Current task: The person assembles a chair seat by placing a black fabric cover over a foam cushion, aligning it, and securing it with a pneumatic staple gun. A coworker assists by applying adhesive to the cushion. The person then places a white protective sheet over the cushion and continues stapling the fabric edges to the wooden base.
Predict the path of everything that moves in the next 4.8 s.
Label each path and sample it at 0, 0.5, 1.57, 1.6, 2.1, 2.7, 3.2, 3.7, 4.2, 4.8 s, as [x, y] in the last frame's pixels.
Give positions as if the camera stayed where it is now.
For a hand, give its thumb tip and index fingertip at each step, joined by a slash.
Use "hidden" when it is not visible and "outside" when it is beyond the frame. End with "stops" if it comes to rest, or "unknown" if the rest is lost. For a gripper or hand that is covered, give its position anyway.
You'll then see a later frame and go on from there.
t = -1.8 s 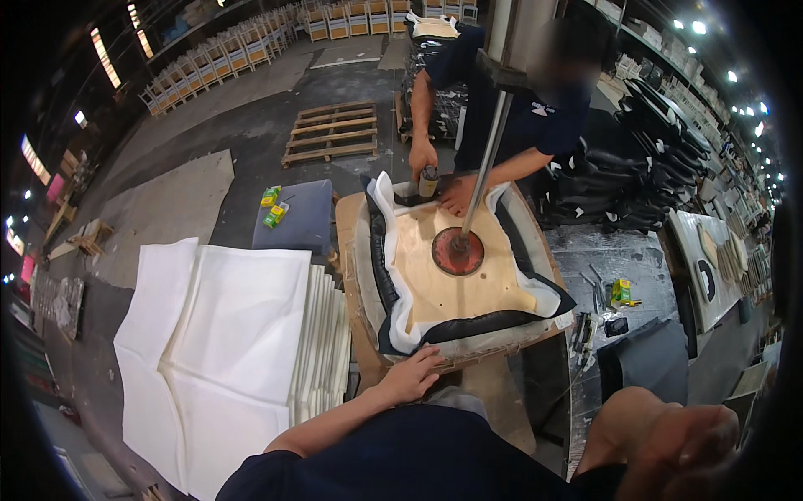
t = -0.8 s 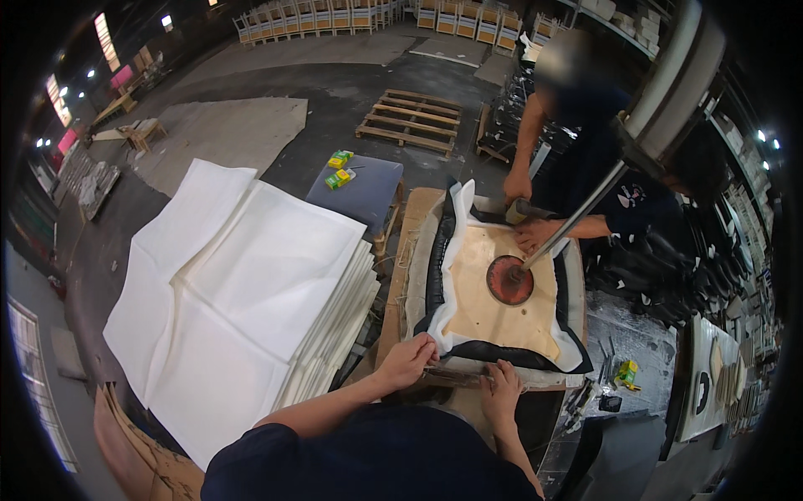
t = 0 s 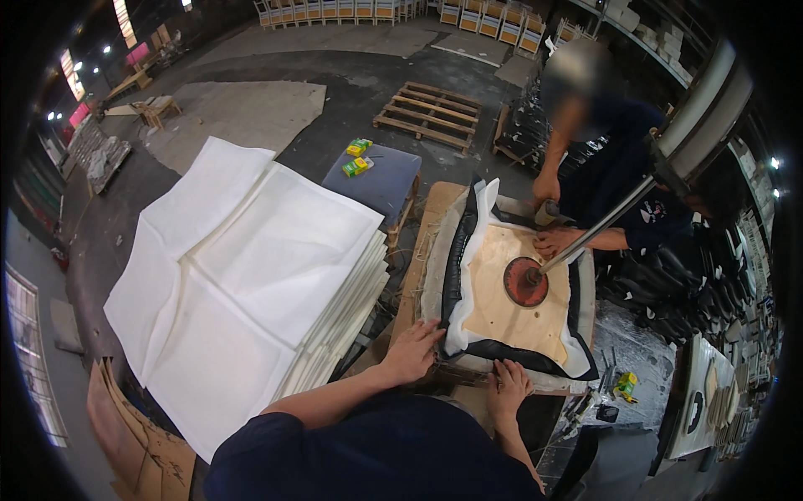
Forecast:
left hand: [431, 355]/[441, 327] [434, 325]/[441, 311] [446, 283]/[439, 261] [446, 284]/[439, 261] [447, 278]/[443, 257] [444, 273]/[441, 253] [443, 276]/[441, 255] [447, 273]/[441, 257] [448, 263]/[442, 250] [507, 379]/[520, 363]
right hand: [490, 376]/[497, 361] [491, 378]/[498, 363] [518, 360]/[518, 354] [517, 361]/[517, 355] [517, 359]/[518, 353] [504, 366]/[508, 359] [501, 367]/[508, 360] [503, 367]/[509, 361] [524, 355]/[522, 354] [567, 475]/[565, 473]

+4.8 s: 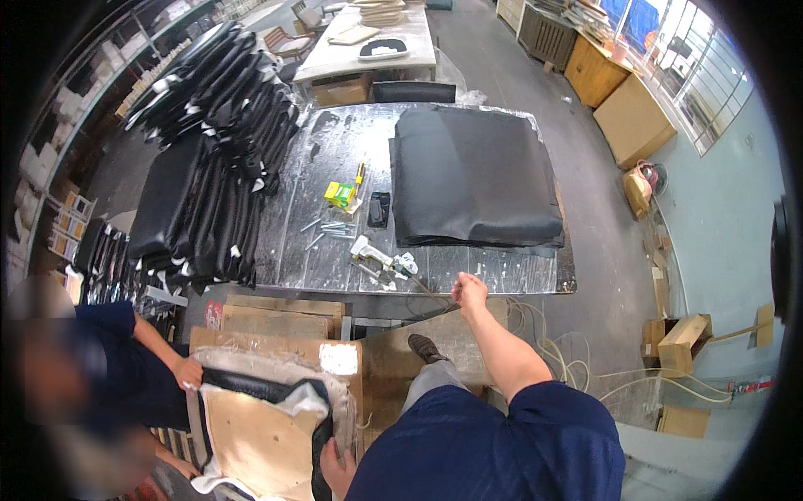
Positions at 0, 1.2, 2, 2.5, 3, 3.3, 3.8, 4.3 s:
black fabric cover sheet: [474, 173] [466, 176] [468, 155] [462, 172] [471, 172] [478, 172] [476, 178] [461, 199]
left hand: [346, 447]/[327, 434] [338, 441]/[319, 437] [343, 437]/[323, 432] [351, 444]/[329, 436] [354, 461]/[335, 455] [350, 465]/[333, 459] [343, 472]/[330, 467] [339, 466]/[326, 462]
right hand: [458, 269]/[457, 271] [465, 232]/[467, 236] [472, 176]/[473, 185] [544, 97]/[540, 97] unknown

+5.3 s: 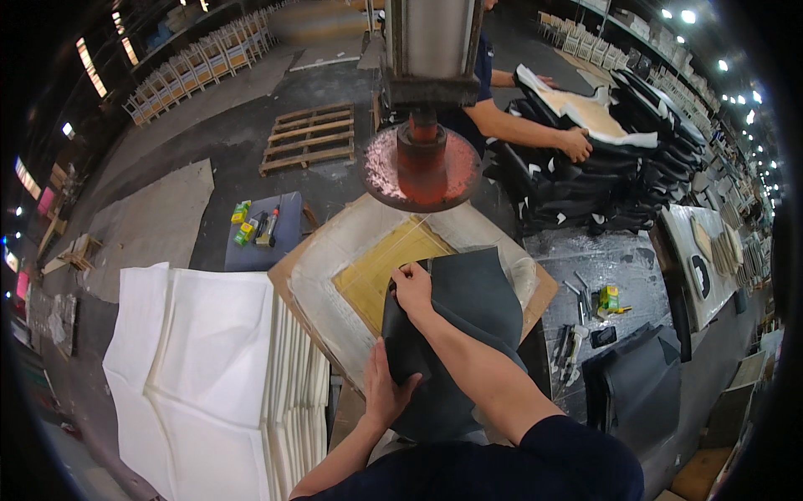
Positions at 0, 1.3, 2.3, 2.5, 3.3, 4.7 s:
black fabric cover sheet: [454, 332] [424, 345] [428, 344] [429, 343] [435, 342] [458, 340]
left hand: [419, 374]/[386, 337] [422, 273]/[421, 271] [431, 271]/[431, 276] [436, 274]/[435, 278] [448, 277]/[447, 280] [433, 267]/[428, 259]
right hand: [395, 265]/[399, 274] [440, 283]/[441, 279] [438, 288]/[442, 283] [444, 286]/[446, 285] [458, 287]/[460, 285] [550, 292]/[547, 294]

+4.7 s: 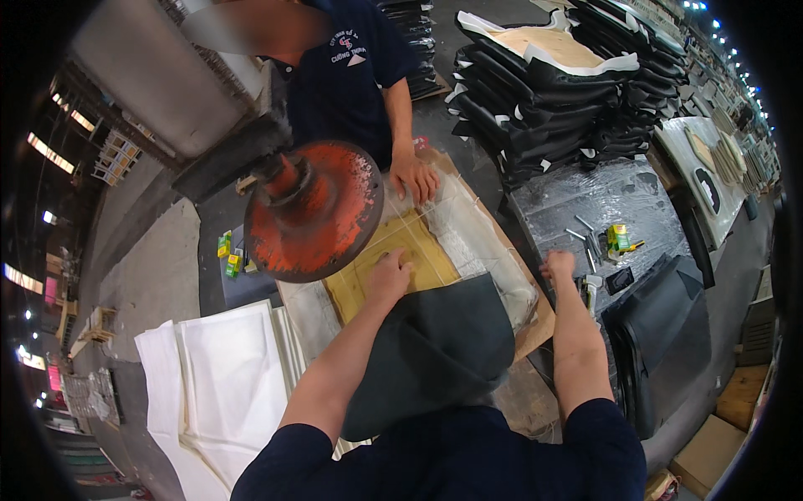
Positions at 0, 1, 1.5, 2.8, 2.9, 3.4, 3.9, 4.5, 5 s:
left hand: [409, 262]/[403, 254] [546, 273]/[547, 275] [545, 294]/[548, 293] [555, 344]/[559, 337] [554, 343]/[557, 340] [549, 337]/[551, 342] [541, 391]/[559, 367] [550, 377]/[556, 370] [536, 371]/[544, 347]
right hand: [548, 249]/[545, 253] [553, 272]/[553, 267] [550, 299]/[552, 291] [561, 339]/[562, 337] [560, 341]/[560, 338] [567, 345]/[571, 335] [595, 347]/[577, 316] [597, 362]/[576, 331] [557, 357]/[557, 351]

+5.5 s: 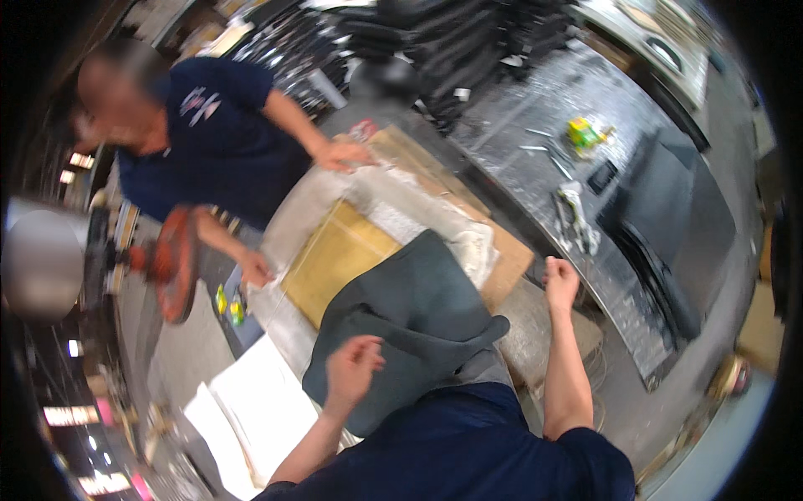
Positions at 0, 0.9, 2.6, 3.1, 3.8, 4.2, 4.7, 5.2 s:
black fabric cover sheet: [401, 326] [367, 353] [345, 304] [338, 304] [316, 331] [299, 326] stops
plywood seat base with white foam: hidden [220, 443] [220, 443] [220, 443] [220, 443] [220, 443] [219, 443] [237, 452]
left hand: [376, 350]/[378, 343] [305, 377]/[301, 378] [338, 400]/[340, 396] [336, 396]/[338, 390] [337, 393]/[343, 389] [274, 468]/[264, 476] [250, 479]/[247, 474] [282, 491]/[271, 485]
right hand: [541, 257]/[542, 262] [448, 233]/[455, 232] [478, 215]/[484, 217] [470, 206]/[478, 210] [376, 342]/[368, 331] [378, 401]/[372, 392] [386, 399]/[384, 390] [375, 400]/[379, 391]

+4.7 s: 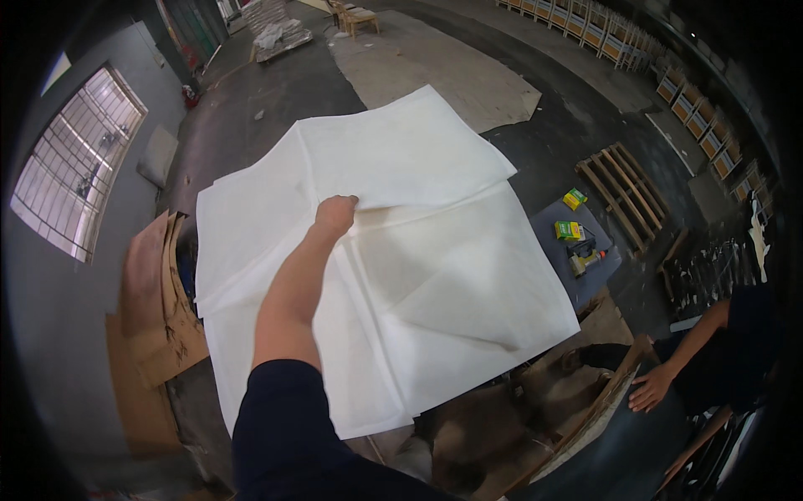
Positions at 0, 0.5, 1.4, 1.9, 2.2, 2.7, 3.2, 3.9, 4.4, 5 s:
plywood seat base with white foam: [404, 150] [404, 201] [413, 158] [401, 168] [394, 180] [351, 291] [402, 364] [427, 287] [460, 291] [457, 356]
left hand: [344, 207]/[352, 199] [336, 290]/[344, 264] [357, 192]/[376, 165] [366, 179]/[354, 146] [356, 179]/[349, 141] [291, 290]/[298, 171] [366, 434]/[393, 372] [398, 390]/[399, 386] [457, 413]/[479, 401] [351, 418]/[380, 402]
right hand: outside outside outside outside outside/[527, 498] [536, 426]/[537, 417] [700, 417]/[743, 357] [505, 348]/[506, 319] [561, 336]/[545, 316] [517, 434]/[500, 397]

